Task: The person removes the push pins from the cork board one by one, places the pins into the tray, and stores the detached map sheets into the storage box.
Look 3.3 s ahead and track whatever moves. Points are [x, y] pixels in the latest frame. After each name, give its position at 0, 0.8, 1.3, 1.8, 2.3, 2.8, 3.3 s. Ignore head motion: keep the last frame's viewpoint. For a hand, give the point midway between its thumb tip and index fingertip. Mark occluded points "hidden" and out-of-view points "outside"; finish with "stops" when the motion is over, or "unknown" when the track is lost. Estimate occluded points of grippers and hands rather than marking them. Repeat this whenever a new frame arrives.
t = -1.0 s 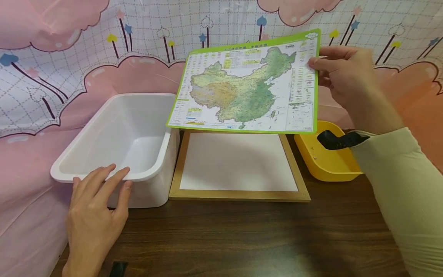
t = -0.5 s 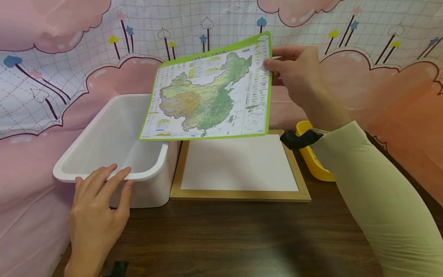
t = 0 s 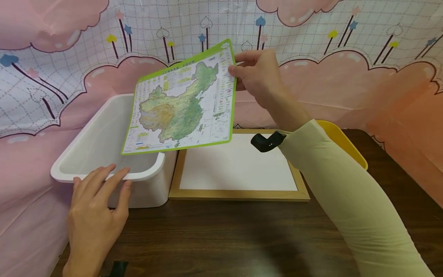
green-bordered map sheet: [182, 103] [167, 120] [158, 133] [155, 140] stops
right hand: [231, 65] [206, 82] [191, 97] [186, 107] [185, 107] [187, 103] [205, 94]

